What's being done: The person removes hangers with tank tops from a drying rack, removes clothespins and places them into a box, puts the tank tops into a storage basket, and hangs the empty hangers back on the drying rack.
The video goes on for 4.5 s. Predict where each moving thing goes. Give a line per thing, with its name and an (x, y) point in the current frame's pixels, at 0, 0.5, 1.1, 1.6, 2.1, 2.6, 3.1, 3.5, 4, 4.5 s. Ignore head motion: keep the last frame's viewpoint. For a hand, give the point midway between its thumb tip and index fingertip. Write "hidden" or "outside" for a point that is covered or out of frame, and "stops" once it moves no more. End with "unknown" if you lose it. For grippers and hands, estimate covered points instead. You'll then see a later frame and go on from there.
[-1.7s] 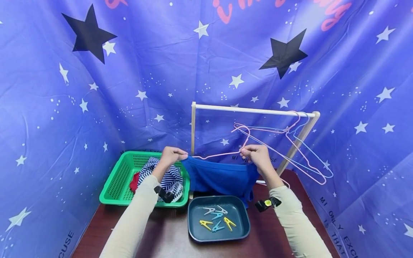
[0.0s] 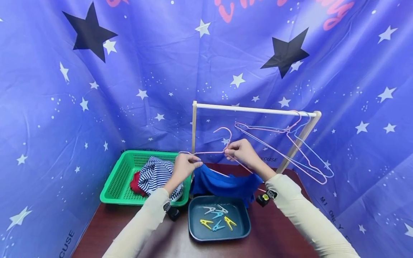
pink wire hanger: (225, 152) (214, 152) (205, 150) (202, 150) (201, 146) (200, 138) (201, 127) (213, 120) (226, 132) (237, 148)
left hand: (206, 162) (218, 169) (234, 175) (238, 179) (236, 180) (235, 179) (234, 179) (233, 179) (229, 175) (224, 172)
right hand: (230, 153) (219, 152) (210, 150) (207, 150) (206, 146) (206, 137) (208, 126) (220, 119) (232, 132) (243, 148)

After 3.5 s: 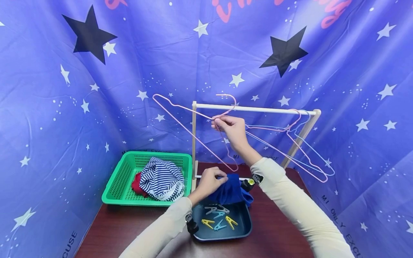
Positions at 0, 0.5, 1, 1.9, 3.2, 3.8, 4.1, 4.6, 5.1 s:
blue tank top: (229, 191) (228, 189) (226, 187) (222, 182) (220, 162) (210, 147) (204, 139) (189, 126) (160, 122)
pink wire hanger: (212, 120) (225, 132) (237, 147) (241, 156) (243, 154) (243, 156) stops
left hand: (233, 178) (229, 175) (225, 171) (224, 165) (225, 128) (217, 102) (206, 87) (181, 61) (149, 46)
right hand: (219, 119) (232, 131) (243, 147) (248, 155) (250, 153) (250, 155) stops

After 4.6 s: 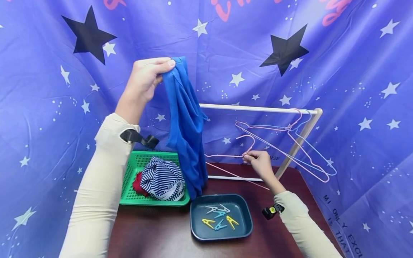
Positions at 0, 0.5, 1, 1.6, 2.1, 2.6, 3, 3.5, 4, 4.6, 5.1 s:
blue tank top: (188, 126) (159, 122) (144, 129) (147, 149) (152, 156) (155, 164) (157, 169) (159, 174) (162, 175) (163, 174) (165, 169)
left hand: (179, 61) (147, 46) (134, 61) (151, 97) (158, 116) (161, 132) (166, 144) (166, 159) (165, 168) (163, 175) (164, 177)
right hand: (250, 156) (249, 156) (249, 157) (247, 156) (248, 157) (247, 158) (246, 159) (246, 158) (245, 159) stops

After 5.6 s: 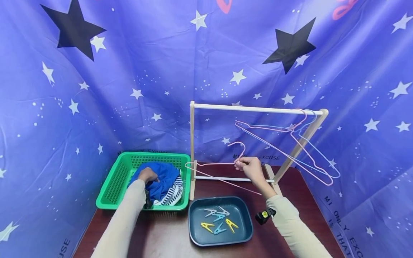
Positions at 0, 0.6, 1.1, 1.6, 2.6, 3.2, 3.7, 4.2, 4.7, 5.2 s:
blue tank top: (161, 182) (161, 175) (151, 189) stops
pink wire hanger: (235, 163) (233, 163) (234, 162) (235, 163) (242, 162) (243, 162) (245, 159) (256, 150) (269, 146) (277, 143)
right hand: (241, 163) (239, 162) (240, 161) (242, 162) (249, 161) (250, 161) (251, 158) (263, 150) (276, 146) (286, 142)

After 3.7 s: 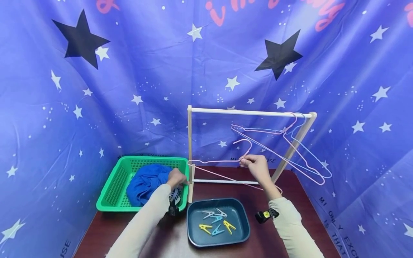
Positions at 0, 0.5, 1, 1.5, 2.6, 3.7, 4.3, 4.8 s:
pink wire hanger: (240, 161) (251, 151) (262, 148) (270, 145) (280, 135) (276, 133) (274, 135) (271, 135)
right hand: (247, 160) (257, 151) (269, 147) (278, 143) (288, 133) (285, 130) (282, 133) (279, 134)

